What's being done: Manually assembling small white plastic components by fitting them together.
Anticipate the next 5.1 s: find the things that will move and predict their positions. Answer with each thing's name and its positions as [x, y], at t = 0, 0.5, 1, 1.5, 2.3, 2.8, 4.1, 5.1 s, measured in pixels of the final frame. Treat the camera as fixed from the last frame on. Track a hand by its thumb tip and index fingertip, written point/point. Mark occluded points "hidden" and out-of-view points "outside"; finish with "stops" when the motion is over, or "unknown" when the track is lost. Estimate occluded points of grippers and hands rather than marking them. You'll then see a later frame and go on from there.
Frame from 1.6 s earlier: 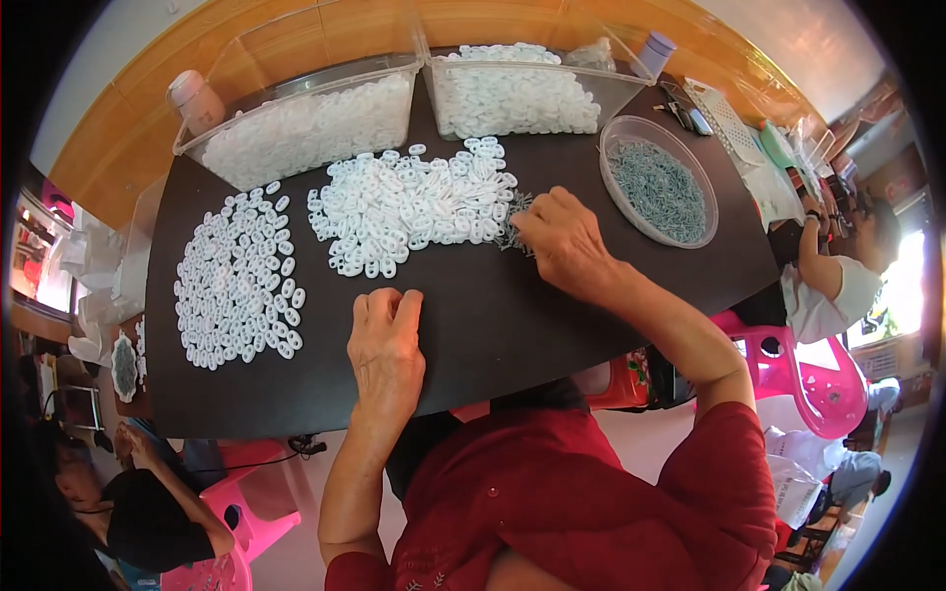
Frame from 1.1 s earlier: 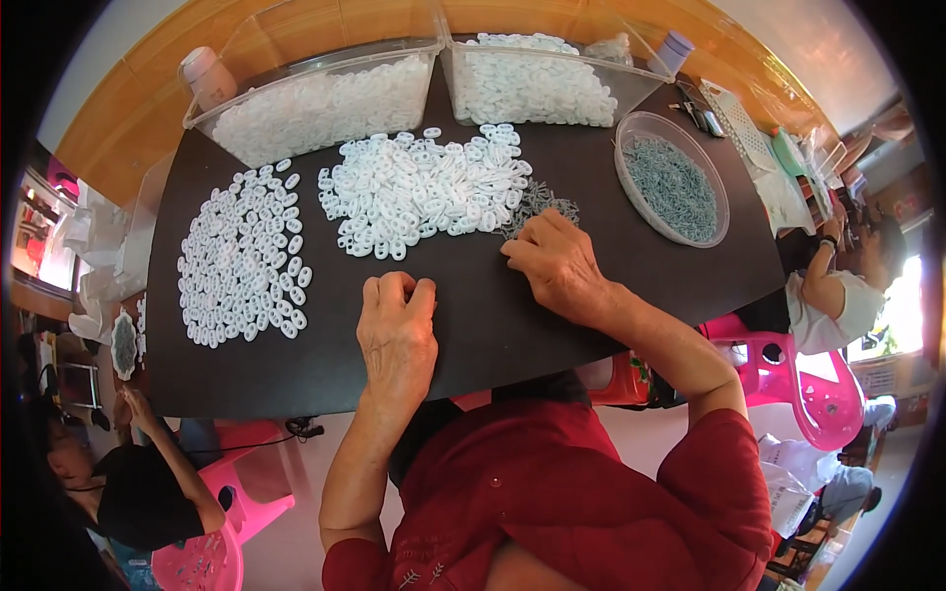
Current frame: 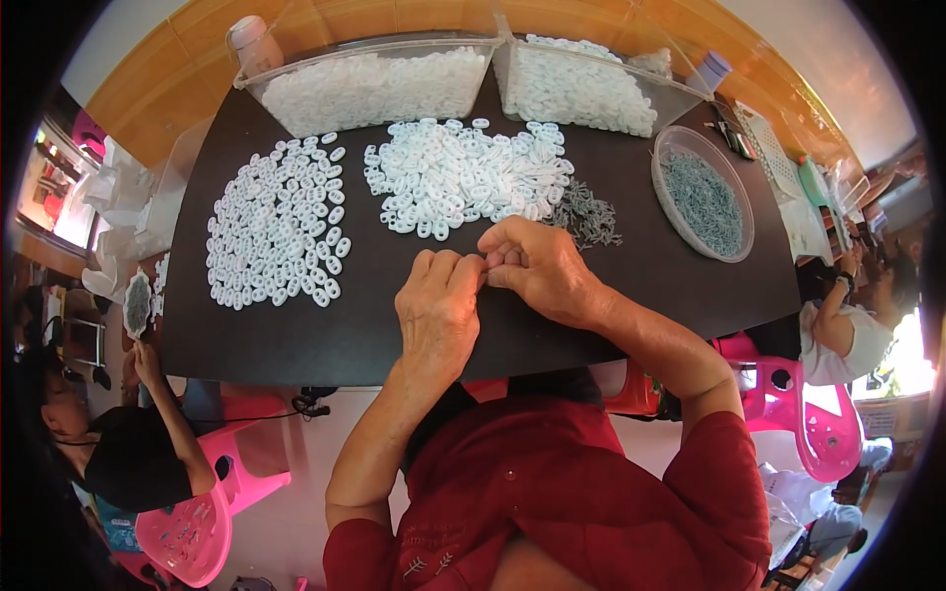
small gray connector pin: [486, 269] [482, 265] [488, 258] [495, 251] [503, 262] [500, 263] [468, 279] [465, 289]
left hand: [473, 279]/[479, 262] [473, 261]/[464, 262] [459, 259]/[456, 266] [462, 273]/[450, 271] [385, 250]/[394, 226] [395, 234]/[396, 228] [461, 279]/[458, 266] [458, 288]/[459, 277]
right hand: [494, 274]/[489, 246] [492, 271]/[485, 247] [486, 265]/[484, 254] [504, 256]/[507, 253] [515, 261]/[517, 259] [510, 263]/[512, 259] [477, 288]/[476, 280] [476, 290]/[478, 286]

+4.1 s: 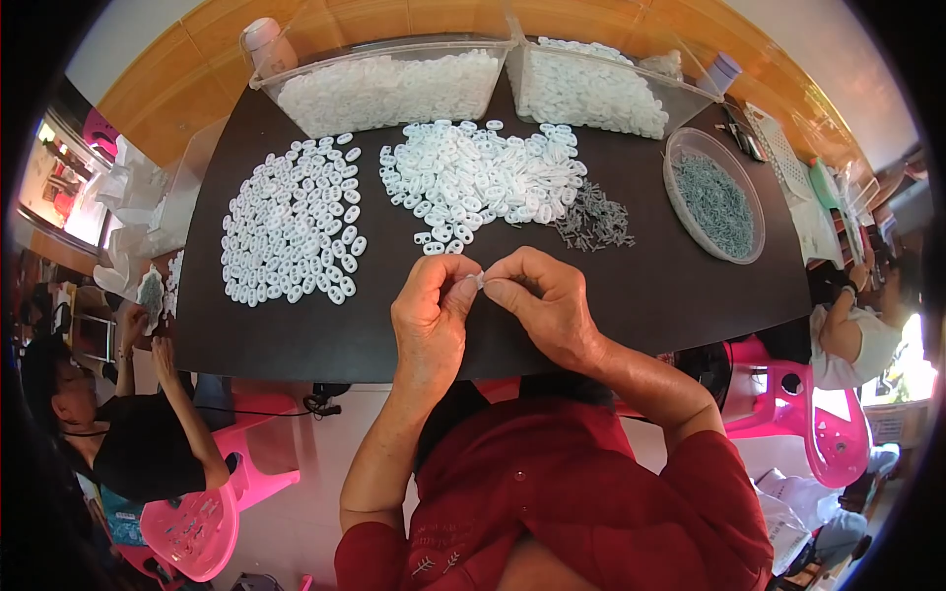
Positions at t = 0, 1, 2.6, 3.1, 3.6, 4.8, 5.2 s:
white oval two-hole plastic piece: [476, 281] [469, 289] [472, 290] [434, 279] [437, 281] [462, 293] [464, 294]
small gray connector pin: [483, 279] [481, 289] [477, 286] [444, 272] [447, 275] [467, 284] [465, 288]
left hand: [477, 279]/[474, 266] [474, 287]/[474, 277] [477, 291]/[474, 292] [438, 276]/[441, 274] [437, 280]/[439, 275] [462, 293]/[462, 286] [463, 293]/[463, 287]
right hand: [493, 288]/[491, 281] [491, 291]/[493, 287] [486, 285]/[490, 285] [505, 250]/[502, 239] [488, 280]/[488, 269] [483, 266]/[472, 263] [482, 275]/[474, 266]

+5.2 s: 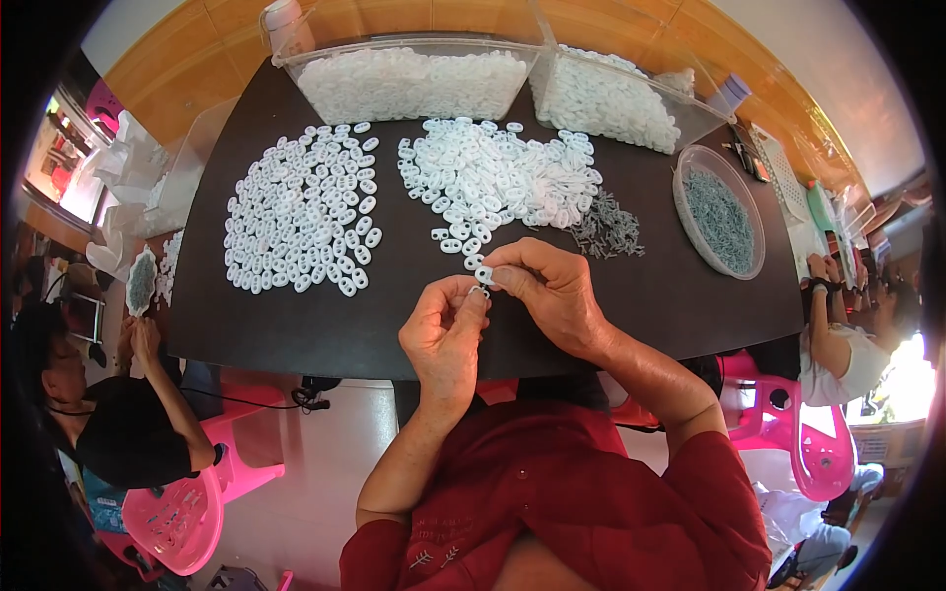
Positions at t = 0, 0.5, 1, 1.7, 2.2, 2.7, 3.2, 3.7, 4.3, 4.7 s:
white oval two-hole plastic piece: [485, 276] [482, 279] [483, 280] [489, 282] [490, 289] [491, 291] [495, 303] [513, 279] hidden hidden
white oval two-hole plastic piece: [480, 293] [483, 290] [483, 292] [488, 293] [489, 297] [489, 301] [494, 311] [507, 285] hidden hidden
left hand: [480, 291]/[479, 285] [484, 290]/[473, 261] [478, 287]/[472, 261] [481, 296]/[476, 271] [480, 305]/[474, 279] [480, 308]/[473, 284] [486, 320]/[483, 296] [480, 299]/[482, 271] [433, 235]/[441, 221] [441, 243]/[434, 235]
right hand: [500, 274]/[491, 266] [498, 279]/[488, 270] [496, 306]/[489, 277] [499, 300]/[487, 268] [500, 301]/[493, 270] [498, 303]/[495, 276] [494, 309]/[502, 286] [526, 277]/[525, 269] [672, 59]/[674, 54] [588, 213]/[586, 208]

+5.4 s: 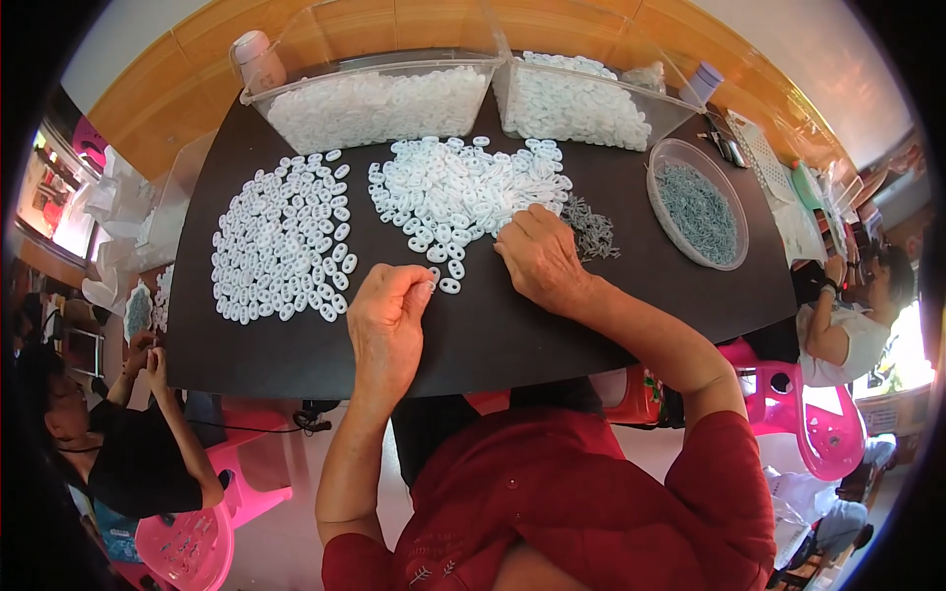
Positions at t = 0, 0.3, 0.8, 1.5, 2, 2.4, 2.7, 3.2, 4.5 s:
white oval two-hole plastic piece: [433, 275] [455, 302] [463, 301] [456, 304] [460, 307] [456, 310] [460, 315] [451, 309] [414, 308]
small gray connector pin: hidden hidden [475, 304] [470, 306] [470, 310] [464, 309] [462, 309] [460, 309] [424, 305]
left hand: [425, 285]/[425, 272] [455, 296]/[456, 295] [464, 304]/[464, 301] [457, 306]/[459, 304] [463, 307]/[464, 306] [456, 311]/[459, 306] [463, 318]/[463, 311] [452, 311]/[455, 302] [414, 313]/[411, 299]
right hand: [504, 249]/[512, 248] [498, 272]/[505, 271] [486, 307]/[488, 294] [483, 309]/[482, 296] [478, 312]/[479, 300] [471, 315]/[472, 303] [473, 318]/[474, 304] [471, 307]/[469, 296] [466, 289]/[461, 282]

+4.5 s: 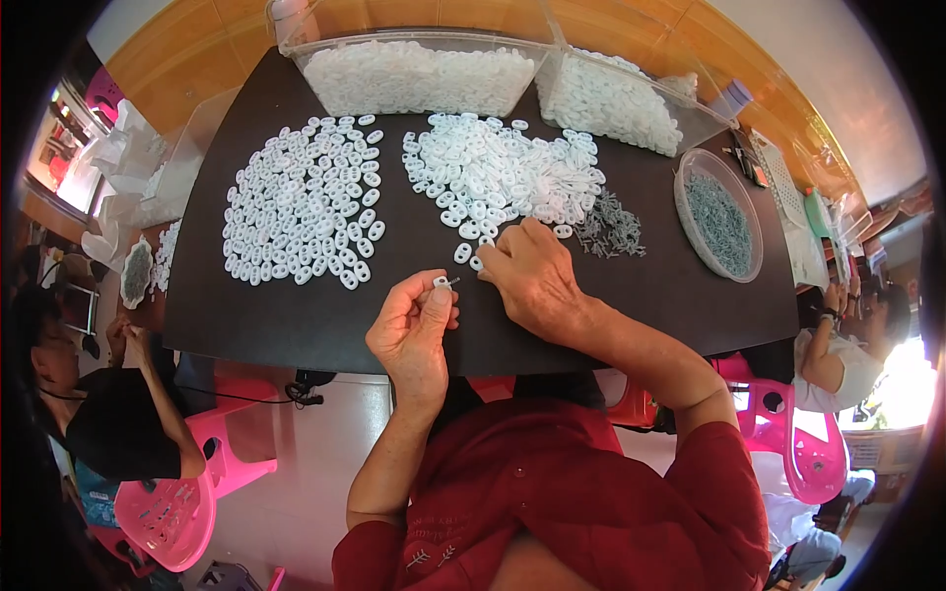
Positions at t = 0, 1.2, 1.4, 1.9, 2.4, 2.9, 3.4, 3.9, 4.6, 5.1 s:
white oval two-hole plastic piece: [442, 284] [464, 280] [465, 277] [473, 291] [477, 296] [480, 296] [482, 294] [484, 293] [490, 293] [493, 293]
small gray connector pin: [454, 281] [477, 276] [478, 273] [485, 287] [486, 289] hidden hidden hidden hidden hidden
white oval two-hole plastic piece: [476, 263] [486, 295] [489, 290] [502, 274] [495, 279] stops
left hand: [443, 288]/[439, 274] [468, 282]/[467, 272] [465, 281]/[463, 271] [475, 294]/[469, 276] [477, 299]/[475, 284] [482, 299]/[478, 285] [487, 295]/[476, 264] [488, 292]/[483, 264] [472, 287]/[476, 268] [482, 294]/[481, 269]
right hand: [494, 270]/[490, 262] [495, 286]/[492, 277] [496, 288]/[495, 278] [509, 275]/[497, 261] [505, 278]/[489, 265] [503, 283]/[489, 271] [505, 283]/[489, 273] [506, 283]/[497, 271] [497, 300]/[495, 265] [502, 296]/[502, 269]

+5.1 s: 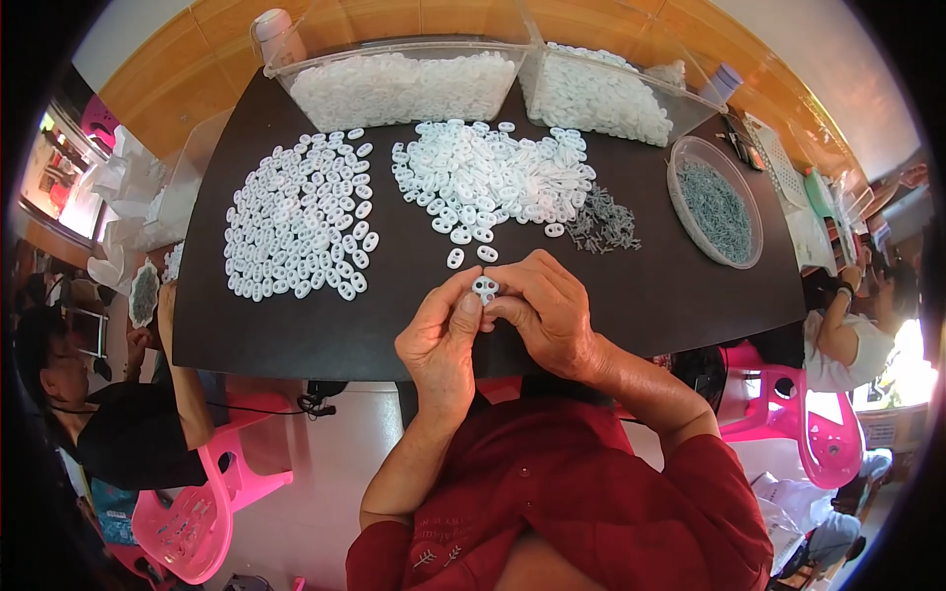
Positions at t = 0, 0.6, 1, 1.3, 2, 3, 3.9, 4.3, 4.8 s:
white oval two-hole plastic piece: [486, 295] [483, 304] [482, 304] [484, 305] [487, 309] [483, 318] stops
white oval two-hole plastic piece: [485, 287] [481, 295] [482, 295] [484, 299] [487, 302] [483, 311] stops
left hand: [476, 297]/[474, 272] [471, 306]/[469, 281] [470, 311]/[470, 285] [472, 311]/[473, 288] [467, 314]/[473, 293] [464, 322]/[474, 303] [459, 324]/[471, 309] [467, 318]/[476, 306] [460, 320]/[467, 300]
right hand: [496, 298]/[493, 271] [491, 305]/[489, 277] [494, 304]/[489, 279] [494, 305]/[492, 283] [490, 312]/[493, 289] [486, 319]/[490, 298] [481, 324]/[488, 302] [485, 319]/[492, 300] [487, 321]/[487, 292]

